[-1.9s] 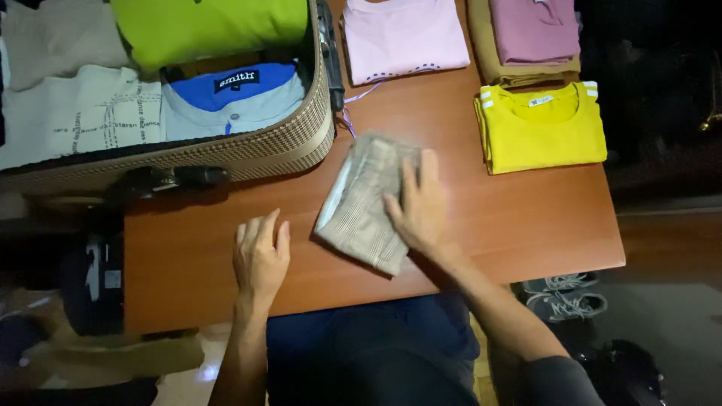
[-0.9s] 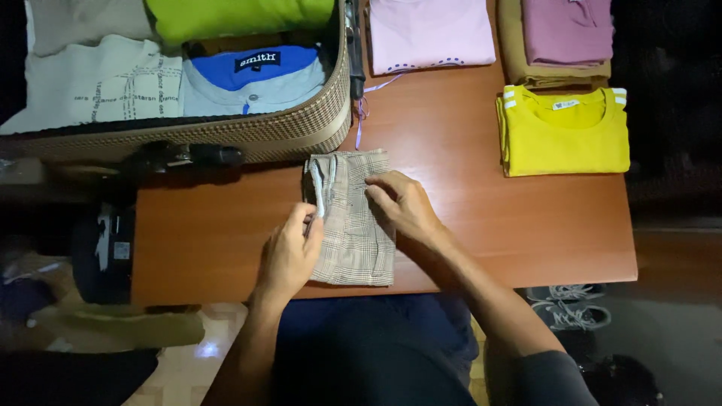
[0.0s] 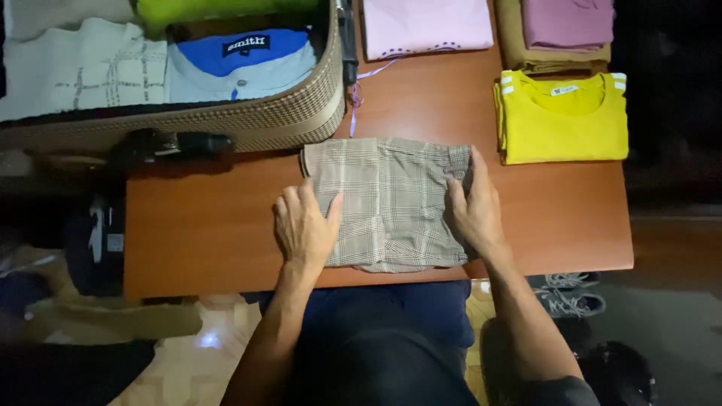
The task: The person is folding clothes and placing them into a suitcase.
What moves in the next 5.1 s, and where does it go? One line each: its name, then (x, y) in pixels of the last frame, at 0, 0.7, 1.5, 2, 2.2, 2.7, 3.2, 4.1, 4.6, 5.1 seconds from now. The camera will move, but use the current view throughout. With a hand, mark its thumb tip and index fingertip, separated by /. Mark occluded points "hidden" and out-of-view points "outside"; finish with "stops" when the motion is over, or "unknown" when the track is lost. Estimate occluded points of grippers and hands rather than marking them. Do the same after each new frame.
beige plaid shorts: (388, 204) (354, 203) (351, 203) (356, 202) (355, 205) (355, 209) stops
left hand: (341, 198)/(307, 179) (254, 209)/(227, 193) (267, 243)/(246, 229) (306, 223)/(279, 186) (308, 227)/(281, 187) (243, 208)/(207, 180) (335, 261)/(319, 236) (310, 271)/(305, 266) (273, 282)/(262, 261) (240, 245)/(205, 231)
right hand: (451, 182)/(472, 148) (473, 171)/(494, 138) (450, 192)/(463, 158) (411, 193)/(423, 154) (402, 192)/(408, 152) (398, 185)/(405, 142) (409, 255)/(408, 230) (422, 261)/(417, 245) (408, 250)/(409, 236) (348, 265)/(345, 220)

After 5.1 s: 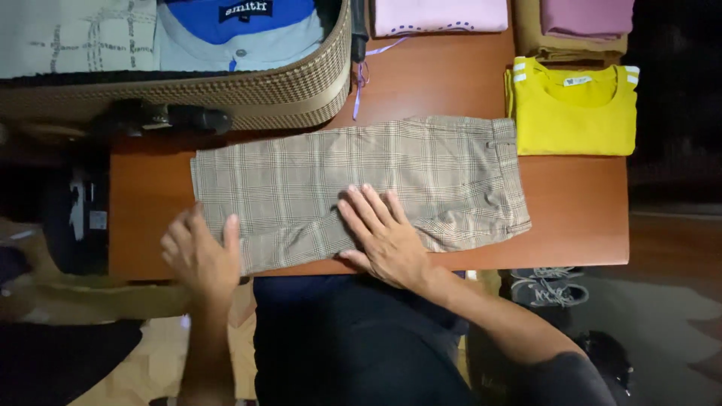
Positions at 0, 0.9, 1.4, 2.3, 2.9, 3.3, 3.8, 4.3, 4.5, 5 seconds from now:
beige plaid shorts: (361, 192) (364, 190) (330, 197) (359, 178) (364, 191) (366, 193) (366, 191) stops
left hand: (237, 221)/(199, 204) (219, 209)/(198, 207) (170, 213)/(141, 205) (436, 187)/(424, 145) (325, 196)/(289, 161) (345, 221)/(325, 173) (353, 188)/(329, 138) (341, 212)/(313, 161) (355, 192)/(325, 140) (300, 186)/(256, 160)
right hand: (350, 246)/(349, 200) (342, 212)/(361, 164) (320, 210)/(339, 164) (449, 149)/(444, 133) (407, 180)/(428, 138) (410, 183)/(439, 139) (389, 181)/(410, 137) (389, 176)/(415, 132) (372, 172)/(388, 128) (399, 165)/(423, 124)

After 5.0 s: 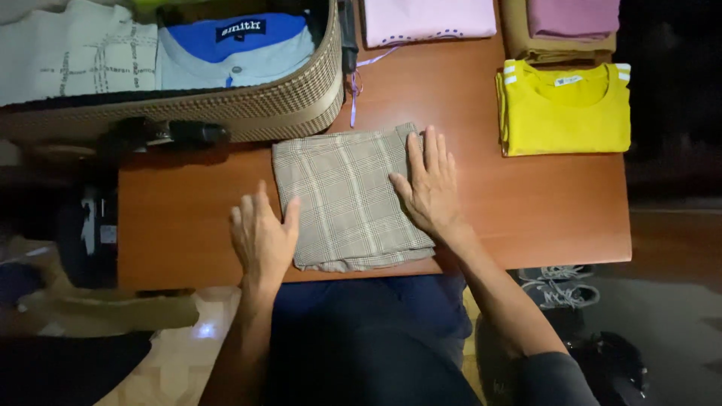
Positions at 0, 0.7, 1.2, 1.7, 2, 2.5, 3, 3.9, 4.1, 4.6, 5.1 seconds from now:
beige plaid shorts: (359, 200) (348, 211) (381, 203) (391, 207) (378, 190) (370, 191) (363, 187) (363, 189) (364, 191) (366, 182) (361, 152)
left hand: (299, 201)/(256, 178) (304, 227)/(282, 193) (368, 228)/(361, 189) (375, 245)/(339, 189) (355, 222)/(329, 186) (366, 255)/(376, 219) (355, 220)/(339, 180) (338, 199)/(290, 158) (338, 202)/(290, 158) (331, 190)/(275, 148) (309, 192)/(278, 171)
right hand: (394, 177)/(415, 136) (396, 195)/(421, 156) (420, 190)/(429, 160) (417, 182)/(443, 147) (424, 172)/(461, 134) (404, 156)/(424, 150) (374, 187)/(385, 147) (407, 163)/(435, 152) (401, 167)/(433, 148) (412, 151)/(440, 123) (435, 170)/(442, 138)

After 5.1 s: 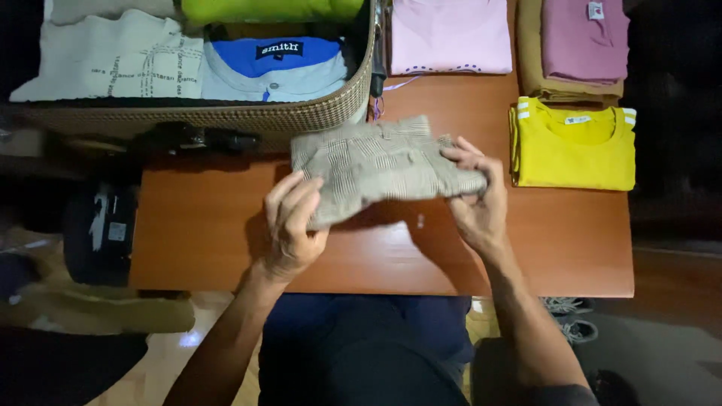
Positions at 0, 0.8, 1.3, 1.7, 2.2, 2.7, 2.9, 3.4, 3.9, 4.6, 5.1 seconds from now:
beige plaid shorts: (384, 169) (384, 212) (388, 205) (372, 217) (370, 216) (366, 218) (368, 218) (372, 222) (366, 228) (363, 230) (125, 58)
left hand: (330, 202)/(306, 181) (354, 206)/(313, 183) (349, 238)/(318, 202) (326, 214)/(305, 196) (346, 241)/(316, 207) (347, 245)/(329, 214) (342, 236)/(323, 209) (356, 237)/(313, 201) (348, 246)/(299, 212) (307, 257)/(302, 227) (73, 120)/outside
right hand: (451, 191)/(462, 162) (418, 196)/(432, 172) (474, 220)/(450, 183) (426, 204)/(442, 181) (421, 200)/(434, 175) (422, 197)/(429, 175) (423, 199)/(433, 170) (420, 207)/(444, 181) (403, 218)/(427, 193) (388, 243)/(407, 176) (260, 78)/outside

